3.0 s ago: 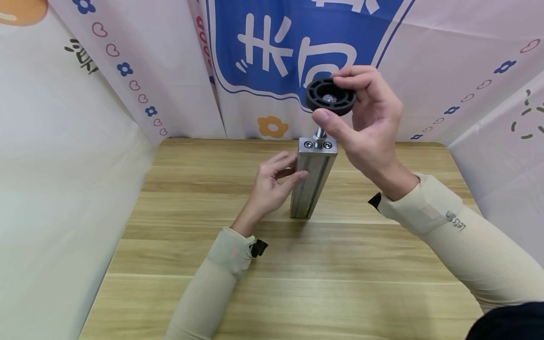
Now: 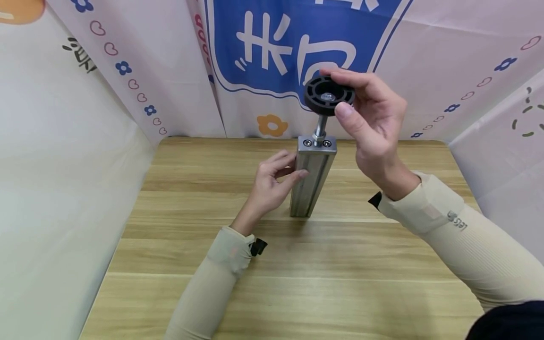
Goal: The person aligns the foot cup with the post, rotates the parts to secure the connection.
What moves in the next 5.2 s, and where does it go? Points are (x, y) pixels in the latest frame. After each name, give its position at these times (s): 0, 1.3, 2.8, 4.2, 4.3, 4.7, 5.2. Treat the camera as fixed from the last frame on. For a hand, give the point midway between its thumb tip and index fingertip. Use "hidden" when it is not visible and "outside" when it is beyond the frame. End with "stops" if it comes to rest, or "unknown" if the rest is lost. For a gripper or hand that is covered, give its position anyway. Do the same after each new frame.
right hand: (329, 91) (330, 92) (319, 93) (320, 90) (319, 92) (320, 99) (327, 85)

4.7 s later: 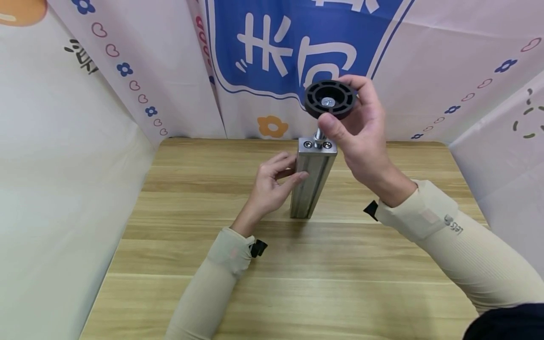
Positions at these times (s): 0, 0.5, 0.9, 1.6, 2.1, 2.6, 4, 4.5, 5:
right hand: (321, 101) (327, 87) (326, 85) (326, 91) (319, 96) (329, 87) (326, 91) (335, 84) (334, 85)

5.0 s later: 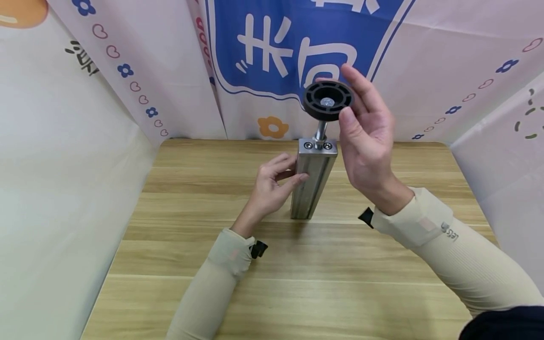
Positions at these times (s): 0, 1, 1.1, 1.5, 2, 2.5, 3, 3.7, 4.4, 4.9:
right hand: (334, 86) (331, 87) (333, 87) (333, 89) (329, 91) (324, 91) (335, 88) (329, 86) (325, 93) (335, 88)

